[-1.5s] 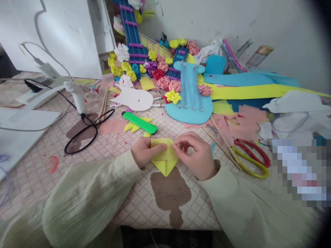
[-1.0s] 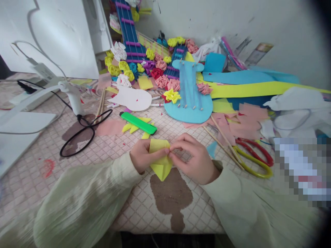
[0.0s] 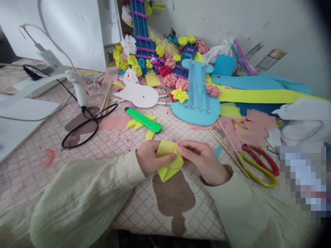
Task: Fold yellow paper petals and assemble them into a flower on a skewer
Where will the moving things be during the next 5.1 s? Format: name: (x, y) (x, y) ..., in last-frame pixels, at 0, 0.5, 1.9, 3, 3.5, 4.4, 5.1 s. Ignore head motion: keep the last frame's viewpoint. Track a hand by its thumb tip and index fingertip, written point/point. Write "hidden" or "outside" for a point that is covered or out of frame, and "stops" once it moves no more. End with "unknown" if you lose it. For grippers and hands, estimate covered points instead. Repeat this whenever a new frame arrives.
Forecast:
left hand: (177, 157)/(175, 158) (176, 158)/(173, 159) (173, 155)/(168, 159) (167, 151)/(169, 151) (167, 155)/(169, 156) (168, 153)/(170, 154) (168, 153)/(172, 152)

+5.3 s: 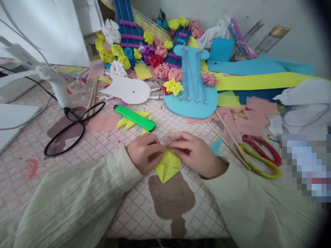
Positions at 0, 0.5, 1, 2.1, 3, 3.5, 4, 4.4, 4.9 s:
yellow paper petal: (168, 166) (168, 167) (167, 166) (166, 164) (167, 164) (167, 151) (165, 151) (162, 148) (162, 147)
left hand: (162, 153)/(167, 150) (162, 153)/(167, 152) (160, 154)/(167, 150) (161, 159)/(154, 162) (156, 151)/(160, 145) (155, 148)/(161, 136) (156, 146)/(160, 136) (154, 148)/(158, 136) (152, 156)/(156, 155)
right hand: (174, 148)/(166, 149) (171, 149)/(166, 149) (170, 150)/(166, 149) (168, 151)/(166, 148) (176, 149)/(174, 149) (179, 141)/(179, 138) (183, 153)/(179, 140) (182, 153)/(177, 159) (176, 154)/(172, 159)

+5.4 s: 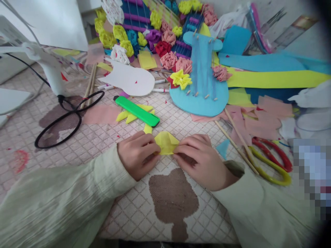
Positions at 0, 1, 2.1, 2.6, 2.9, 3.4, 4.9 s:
left hand: (159, 155)/(160, 153) (161, 150)/(155, 154) (160, 149)/(154, 155) (158, 149)/(149, 154) stops
right hand: (177, 154)/(175, 156) (174, 152)/(178, 157) (172, 149)/(179, 156) (174, 155)/(167, 162) (182, 157)/(173, 161) (183, 155)/(175, 155) (179, 148)/(182, 139)

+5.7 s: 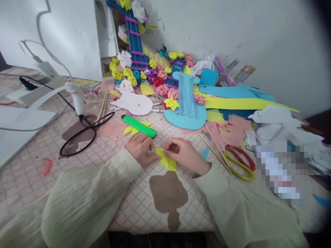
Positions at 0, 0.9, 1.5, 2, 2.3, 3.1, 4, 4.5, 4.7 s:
yellow paper petal: (166, 159) (162, 158) (168, 151) stops
left hand: (161, 155)/(151, 149) (161, 149)/(164, 146) (159, 155)/(162, 153) (164, 160)/(163, 156) (166, 160)/(165, 157) (165, 155)/(162, 157) (164, 154)/(159, 157) (164, 155)/(158, 158) (161, 155)/(155, 158)
right hand: (166, 151)/(167, 150) (179, 151)/(174, 149) (178, 150)/(174, 153) (176, 156)/(175, 160) (176, 157)/(176, 159) (176, 155)/(179, 158) (174, 154)/(180, 158) (175, 155)/(183, 156) (177, 156)/(183, 156)

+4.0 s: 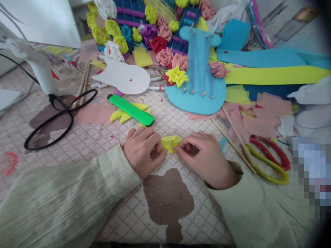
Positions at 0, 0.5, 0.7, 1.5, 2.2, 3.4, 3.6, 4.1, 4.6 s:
yellow paper petal: (170, 143) (172, 144) (170, 144) (167, 142) (171, 144) (183, 129) (184, 132) (180, 139) (182, 138)
green utility knife: (131, 110) (131, 110) (131, 110) (131, 110) (131, 110) (133, 111) (115, 86) (101, 97) (101, 97)
left hand: (164, 148)/(156, 153) (163, 149)/(154, 154) (160, 150)/(151, 154) (164, 149)/(169, 143) (165, 147)/(167, 145) (130, 112)/(142, 109) (113, 90)/(122, 81) (146, 115)/(137, 120) (152, 121)/(148, 126)
right hand: (177, 148)/(186, 154) (178, 148)/(190, 151) (181, 150)/(190, 152) (175, 143)/(172, 142) (173, 146)/(170, 141) (182, 133)/(179, 134) (183, 137)/(179, 137) (180, 143)/(175, 140) (181, 142)/(176, 139)

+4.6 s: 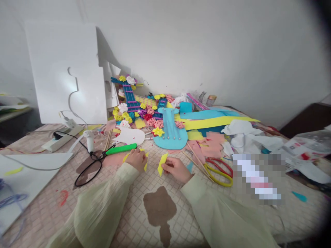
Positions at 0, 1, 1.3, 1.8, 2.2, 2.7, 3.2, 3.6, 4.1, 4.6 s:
yellow paper petal: (162, 163) (155, 158) (154, 162) (154, 162) (155, 160) (155, 161) stops
yellow paper petal: (146, 163) (148, 158) (151, 163) (151, 163) (149, 161) (151, 162) stops
left hand: (148, 157)/(145, 161) (148, 155)/(148, 152) (151, 159)/(151, 157) (150, 161)/(150, 159) (149, 159)/(148, 157) (150, 160)/(149, 158) (151, 161)/(150, 159) stops
right hand: (161, 164)/(160, 165) (154, 160)/(153, 160) (154, 163)/(152, 160) (155, 163)/(153, 163) (155, 163)/(153, 163) (155, 162)/(153, 163) (153, 164)/(151, 167) (152, 163)/(150, 166) (152, 163)/(151, 166) (152, 163)/(152, 167)

